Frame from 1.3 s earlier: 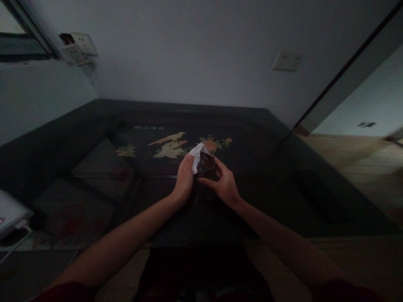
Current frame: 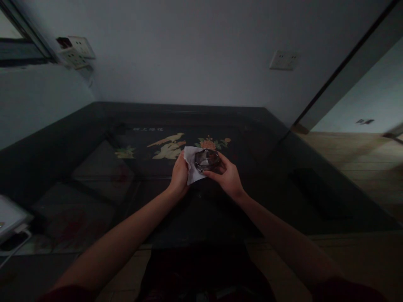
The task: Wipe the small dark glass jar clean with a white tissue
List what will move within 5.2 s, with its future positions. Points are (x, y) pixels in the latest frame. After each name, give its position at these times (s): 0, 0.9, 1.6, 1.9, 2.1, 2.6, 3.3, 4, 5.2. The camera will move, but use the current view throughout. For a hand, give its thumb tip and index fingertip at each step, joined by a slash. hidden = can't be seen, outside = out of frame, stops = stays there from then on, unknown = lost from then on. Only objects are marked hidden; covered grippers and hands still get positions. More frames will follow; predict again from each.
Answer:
small dark glass jar: (207, 161) (198, 172) (201, 169) (200, 171) (208, 164) (201, 170) (213, 160) (200, 170) (210, 166)
left hand: (191, 152)/(195, 152) (196, 155)/(202, 156) (190, 154)/(199, 153) (191, 153)/(198, 154) (192, 158)/(196, 153) (192, 152)/(201, 154) (194, 151)/(201, 149) (191, 156)/(199, 154) (194, 161)/(194, 153)
right hand: (202, 173)/(210, 151) (194, 186)/(200, 157) (195, 181)/(200, 159) (195, 182)/(199, 159) (199, 174)/(204, 155) (196, 184)/(201, 157) (205, 169)/(209, 152) (195, 181)/(200, 158) (199, 175)/(205, 156)

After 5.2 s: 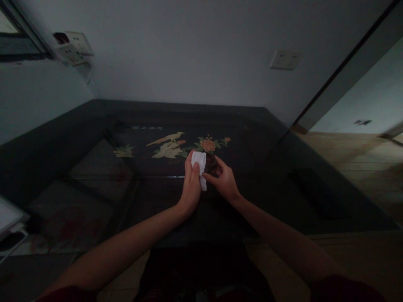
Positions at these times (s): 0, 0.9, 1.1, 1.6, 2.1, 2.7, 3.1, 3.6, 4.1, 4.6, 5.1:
small dark glass jar: (210, 166) (212, 166) (208, 166) (200, 170) (201, 168) (212, 161) (202, 167) (216, 161) (202, 167) (205, 166) (201, 160)
white tissue: (200, 164) (201, 164) (199, 160) (196, 155) (197, 156) (201, 159) (200, 152) (205, 161) (200, 153) (199, 175) (194, 167)
left hand: (194, 161)/(194, 152) (195, 162)/(194, 152) (192, 158)/(194, 150) (189, 155)/(194, 155) (189, 152)/(197, 157) (197, 160)/(197, 151) (189, 149)/(199, 153) (199, 162)/(199, 150) (191, 154)/(199, 156) (195, 157)/(205, 155) (188, 155)/(199, 150)
right hand: (199, 175)/(204, 156) (199, 174)/(206, 155) (198, 177)/(204, 156) (196, 181)/(200, 157) (197, 180)/(202, 158) (202, 171)/(207, 154) (198, 181)/(201, 158) (205, 170)/(209, 153) (201, 181)/(204, 156) (213, 175)/(209, 156) (204, 169)/(210, 151)

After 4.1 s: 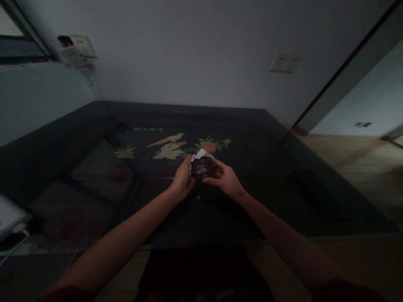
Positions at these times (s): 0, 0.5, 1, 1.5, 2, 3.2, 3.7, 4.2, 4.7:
small dark glass jar: (203, 168) (206, 167) (202, 161) (211, 160) (205, 168) (201, 169) (214, 162) (208, 166) (208, 168)
white tissue: (201, 154) (200, 176) (195, 168) (196, 159) (199, 156) (199, 155) (203, 159) stops
left hand: (192, 155)/(200, 157) (196, 159)/(206, 157) (190, 156)/(200, 152) (193, 158)/(198, 150) (191, 155)/(199, 151) (192, 153)/(198, 152) (199, 161)/(199, 150) (191, 154)/(199, 151) (194, 152)/(203, 149)
right hand: (202, 182)/(205, 157) (214, 177)/(210, 157) (205, 170)/(211, 152) (203, 172)/(213, 147) (199, 182)/(206, 153) (199, 185)/(203, 155) (207, 171)/(213, 149) (200, 178)/(206, 155) (200, 178)/(207, 154)

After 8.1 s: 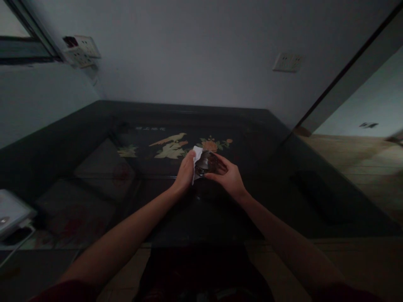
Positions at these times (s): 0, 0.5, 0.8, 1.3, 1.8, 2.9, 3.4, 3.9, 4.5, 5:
small dark glass jar: (208, 164) (209, 166) (206, 166) (203, 166) (201, 168) (201, 168) (206, 167) (204, 168) (200, 171) (207, 167)
left hand: (194, 151)/(201, 152) (193, 155)/(200, 152) (193, 154)/(201, 154) (192, 152)/(204, 151) (193, 153)/(203, 152) (192, 151)/(205, 153) (196, 152)/(206, 150) (193, 153)/(205, 153) (199, 154)/(210, 155) (195, 155)/(205, 152)
right hand: (204, 176)/(210, 152) (201, 176)/(209, 154) (200, 179)/(208, 155) (201, 180)/(207, 153) (199, 183)/(205, 156) (200, 181)/(205, 156) (200, 178)/(206, 158) (201, 179)/(206, 156) (199, 187)/(204, 158) (201, 177)/(206, 157)

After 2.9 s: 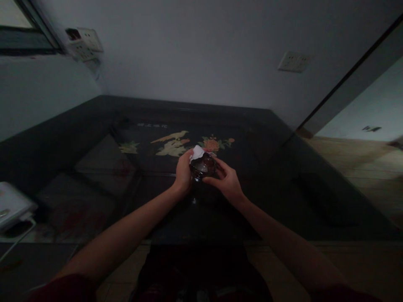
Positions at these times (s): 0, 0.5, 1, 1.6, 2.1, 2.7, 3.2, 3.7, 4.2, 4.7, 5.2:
white tissue: (198, 153) (202, 155) (200, 155) (203, 155) (204, 158) (198, 152) (203, 159) (200, 153) (200, 158) (198, 171) (196, 170)
right hand: (202, 179)/(207, 155) (203, 176)/(208, 156) (203, 178)/(208, 154) (201, 185)/(207, 156) (203, 176)/(209, 156) (202, 178)/(207, 155) (202, 182)/(208, 157) (201, 177)/(207, 154) (201, 183)/(206, 157) (207, 171)/(212, 156) (205, 176)/(213, 153)

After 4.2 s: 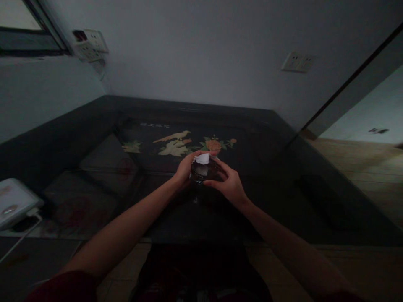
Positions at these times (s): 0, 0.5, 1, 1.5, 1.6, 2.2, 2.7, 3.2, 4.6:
small dark glass jar: (204, 170) (210, 163) (212, 165) (211, 169) (211, 171) (224, 159) (223, 164) (233, 162) (231, 162)
white tissue: (202, 159) (200, 172) (198, 170) (203, 178) (204, 180) (200, 159) (212, 162) (221, 163) (221, 159)
left hand: (202, 152)/(214, 154) (197, 151)/(210, 153) (196, 156)/(207, 154) (202, 157)/(212, 159) (204, 158)/(214, 161) (194, 150)/(200, 149) (215, 168)/(220, 155) (214, 174)/(227, 158) (217, 178)/(230, 163)
right hand: (203, 183)/(208, 157) (209, 171)/(214, 156) (207, 177)/(215, 153) (207, 181)/(209, 156) (209, 183)/(209, 157) (220, 166)/(227, 149) (235, 153)/(218, 157) (243, 151)/(223, 152) (237, 154)/(225, 152)

